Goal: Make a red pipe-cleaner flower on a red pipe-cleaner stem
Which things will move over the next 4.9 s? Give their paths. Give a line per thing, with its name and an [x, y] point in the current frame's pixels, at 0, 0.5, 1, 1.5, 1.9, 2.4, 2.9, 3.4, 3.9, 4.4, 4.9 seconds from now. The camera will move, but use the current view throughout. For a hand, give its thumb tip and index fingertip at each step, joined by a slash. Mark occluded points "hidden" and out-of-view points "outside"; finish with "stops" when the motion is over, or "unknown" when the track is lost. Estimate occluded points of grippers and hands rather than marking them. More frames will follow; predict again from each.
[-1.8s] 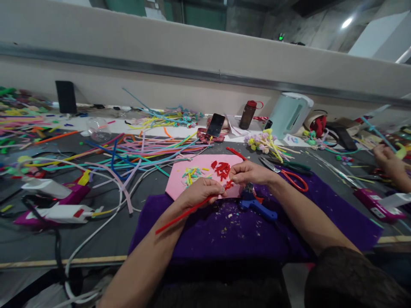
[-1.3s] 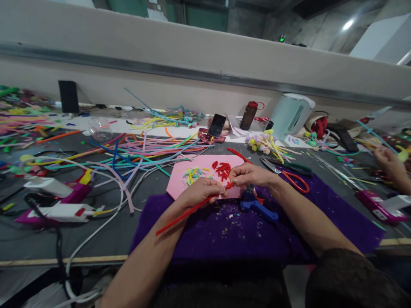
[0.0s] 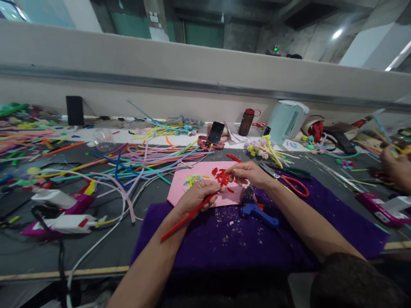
long red pipe-cleaner stem: [191, 215] [193, 213] [192, 214] [193, 217] [194, 218] [195, 219] [192, 219] [190, 220] [192, 219] [208, 217] [207, 215]
small red pipe-cleaner petal: [225, 175] [225, 180] [224, 180] [224, 181] [225, 182] [226, 184] [226, 185] [225, 186] [224, 183] [220, 178] [220, 177]
right hand: [233, 173]/[225, 174] [230, 187]/[219, 175] [229, 182]/[220, 176] [230, 180]/[221, 175] [230, 179]/[225, 179] [229, 181]/[229, 182] [229, 183]/[229, 185] [229, 185]/[228, 187] [233, 174]/[224, 174] [224, 183]/[220, 179] [226, 180]/[219, 178]

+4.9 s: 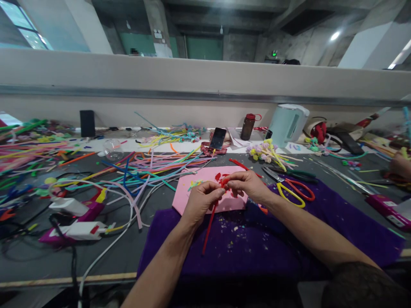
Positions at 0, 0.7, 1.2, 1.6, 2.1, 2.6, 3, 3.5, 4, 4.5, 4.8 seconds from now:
right hand: [229, 185]/[223, 183] [229, 184]/[225, 183] [230, 179]/[230, 181] [230, 179]/[231, 183] [228, 180]/[231, 185] [232, 173]/[226, 178] [228, 181]/[227, 183] [227, 182]/[228, 185] [226, 183]/[229, 187] [226, 184]/[228, 188] [228, 180]/[231, 191]

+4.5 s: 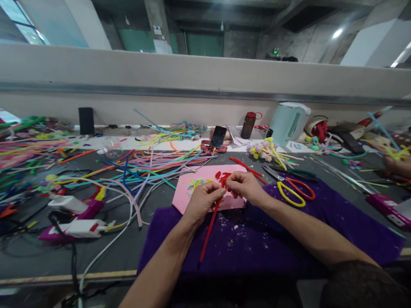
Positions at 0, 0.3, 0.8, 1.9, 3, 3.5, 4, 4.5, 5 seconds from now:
long red pipe-cleaner stem: [211, 224] [212, 223] [217, 220] [221, 216] [199, 223] [198, 223] [197, 216] [199, 218] [197, 222]
small red pipe-cleaner petal: [223, 182] [219, 178] [219, 177] [218, 177] [227, 187] [227, 187] [216, 176] stops
left hand: [227, 189]/[223, 194] [222, 185]/[221, 188] [222, 184]/[227, 186] [220, 184]/[219, 182] [228, 193]/[221, 204] [227, 193]/[223, 201] [216, 181]/[218, 185] [217, 182]/[219, 185] [219, 184]/[220, 187]
right hand: [226, 183]/[228, 187] [228, 178]/[231, 190] [220, 195]/[223, 202] [222, 196]/[228, 203] [230, 197]/[223, 187] [229, 196]/[224, 189] [240, 169]/[242, 171] [235, 185]/[232, 189] [237, 181]/[235, 182]

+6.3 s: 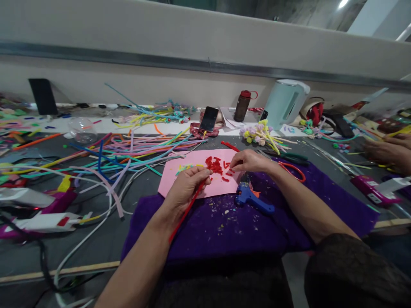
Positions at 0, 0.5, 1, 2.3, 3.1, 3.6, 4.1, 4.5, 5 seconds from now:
long red pipe-cleaner stem: [189, 207] [188, 209] [188, 208] [190, 207] [195, 210] [200, 204] [201, 210] [189, 202] [189, 203]
small red pipe-cleaner petal: [209, 162] [208, 162] [208, 161] [211, 160] [208, 162] [207, 162] [207, 163] [195, 157] [197, 156]
small red pipe-cleaner petal: hidden hidden [226, 165] [228, 165] [220, 168] [219, 167] [213, 168] [197, 161] [203, 161]
left hand: [212, 172]/[212, 175] [212, 172]/[212, 175] [211, 171]/[211, 175] [214, 172]/[213, 176] [213, 171]/[214, 175] [212, 171]/[215, 174] [213, 172]/[215, 177] [203, 166]/[203, 169] [200, 164]/[203, 166]
right hand: [234, 170]/[231, 170] [233, 167]/[231, 169] [231, 167]/[228, 166] [232, 166]/[230, 167] [224, 169]/[223, 167] [223, 170]/[222, 166] [216, 171]/[218, 170] [224, 170]/[225, 171] [228, 169]/[221, 173]

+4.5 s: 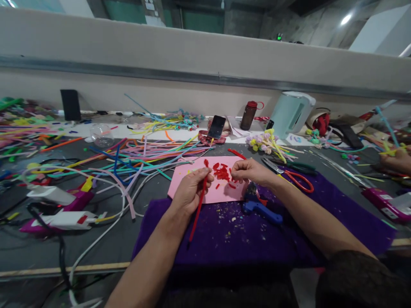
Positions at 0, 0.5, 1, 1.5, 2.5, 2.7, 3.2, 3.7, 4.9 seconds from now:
long red pipe-cleaner stem: [199, 206] [200, 206] [199, 204] [200, 207] [201, 206] [201, 206] [203, 206] [210, 209] [212, 213]
small red pipe-cleaner petal: [206, 163] [208, 162] [208, 162] [210, 164] [212, 164] [212, 164] [215, 165] [216, 165] hidden
small red pipe-cleaner petal: [207, 167] [214, 167] [214, 166] [214, 166] [215, 164] [216, 164] [218, 163] [219, 164] hidden
small red pipe-cleaner petal: hidden hidden hidden [231, 175] [234, 167] [234, 167] [233, 168] [231, 169] [223, 174]
left hand: [213, 172]/[213, 174] [211, 170]/[213, 172] [211, 170]/[213, 172] [213, 171]/[215, 174] [215, 172]/[216, 176] [216, 172]/[217, 177] [218, 173]/[217, 180] [222, 176]/[222, 183] [222, 177]/[220, 183]
right hand: [233, 176]/[234, 178] [236, 176]/[229, 179] [235, 174]/[230, 176] [235, 176]/[232, 178] [239, 166]/[236, 166] [238, 166]/[236, 165] [237, 166]/[235, 166] [235, 168]/[234, 169] [228, 171]/[226, 174]

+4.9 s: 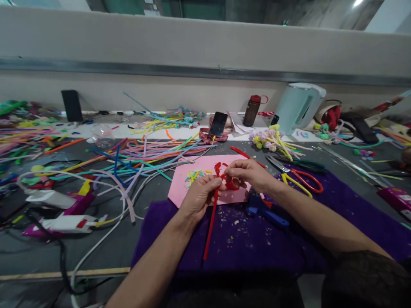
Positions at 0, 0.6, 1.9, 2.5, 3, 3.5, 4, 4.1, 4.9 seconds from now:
blue hot glue gun: [263, 212] [263, 212] [263, 212] [280, 190] [277, 180] [273, 189] [272, 189] stops
small red pipe-cleaner petal: [223, 175] [224, 177] [225, 179] [229, 179] stops
left hand: [223, 179]/[221, 185] [228, 183]/[226, 190] [226, 181]/[224, 188] [230, 184]/[228, 190] [229, 183]/[228, 189] [231, 187]/[232, 191] stops
right hand: [229, 173]/[227, 175] [230, 181]/[229, 182] [255, 196]/[256, 196] [284, 205]/[274, 196] [280, 196]/[263, 193] [277, 205]/[262, 205] [275, 205]/[264, 211] [274, 206]/[265, 212] [273, 209]/[267, 219]

